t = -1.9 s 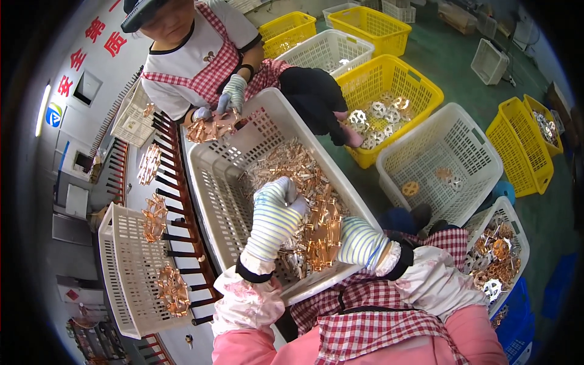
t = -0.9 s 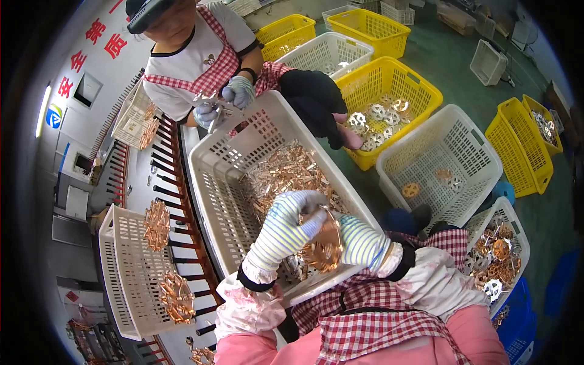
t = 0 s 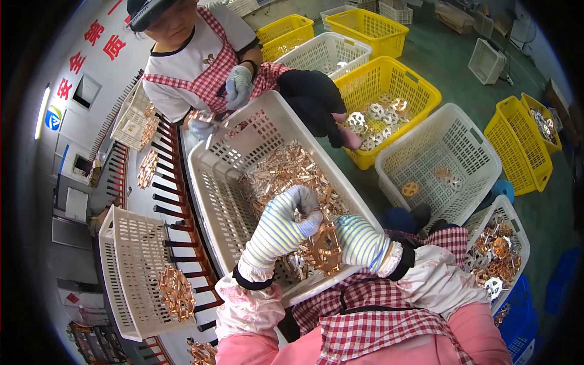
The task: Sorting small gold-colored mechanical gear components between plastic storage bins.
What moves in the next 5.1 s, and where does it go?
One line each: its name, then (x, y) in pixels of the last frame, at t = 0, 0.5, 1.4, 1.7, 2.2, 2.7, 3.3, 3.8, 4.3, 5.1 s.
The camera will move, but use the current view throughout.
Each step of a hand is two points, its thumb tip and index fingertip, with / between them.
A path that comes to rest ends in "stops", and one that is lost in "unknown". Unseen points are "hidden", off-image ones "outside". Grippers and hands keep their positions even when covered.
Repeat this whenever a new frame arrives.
copper-colored round gear plate: (322, 243) (324, 245) (417, 210) (445, 197) stops
copper-colored round gear plate: (149, 131) (149, 131) (149, 131) (149, 131) (128, 218) (305, 167) (295, 169) (305, 185) (307, 185) (306, 191)
left hand: (318, 214)/(314, 211) (326, 220)/(325, 210) (255, 188)/(253, 171) (161, 214)/(167, 207) (152, 217)/(158, 202) (290, 190)/(294, 179) (270, 186)/(284, 183) (285, 207)/(290, 187) (282, 191)/(277, 190) (280, 187)/(273, 201)
right hand: (336, 246)/(335, 236) (335, 261)/(344, 247) (401, 160)/(382, 155) (352, 189)/(331, 187) (323, 233)/(314, 224) (314, 208)/(325, 188) (307, 227)/(310, 219) (326, 195)/(332, 175) (318, 207)/(317, 190) (317, 213)/(313, 206)

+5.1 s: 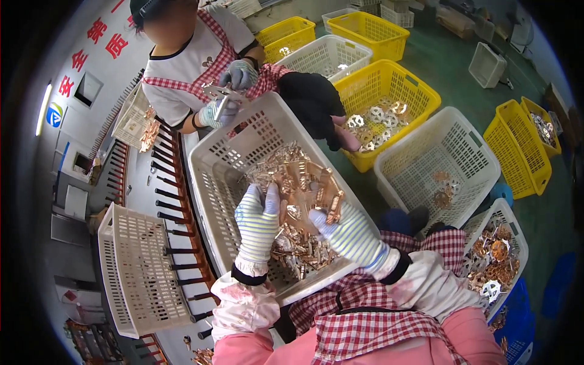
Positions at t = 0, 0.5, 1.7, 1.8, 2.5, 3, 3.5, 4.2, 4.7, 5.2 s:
copper-colored round gear plate: (301, 190) (298, 210) (300, 217) (302, 216) (305, 206) (305, 222) (303, 223) (322, 217) (318, 194) (312, 199)
left hand: (277, 187)/(270, 201) (276, 189)/(275, 186) (284, 190)/(283, 197) (285, 189)/(282, 197) (265, 184)/(266, 188) (301, 194)/(292, 196) (289, 195)/(282, 204) (319, 210)/(308, 213) (273, 196)/(272, 196) (299, 192)/(295, 202)
right hand: (313, 213)/(309, 206) (312, 233)/(315, 216) (314, 233)/(310, 203) (314, 233)/(311, 209) (318, 224)/(319, 225) (313, 229)/(315, 225) (309, 236)/(311, 232) (317, 231)/(320, 212) (325, 201)/(316, 209) (313, 221)/(317, 192)

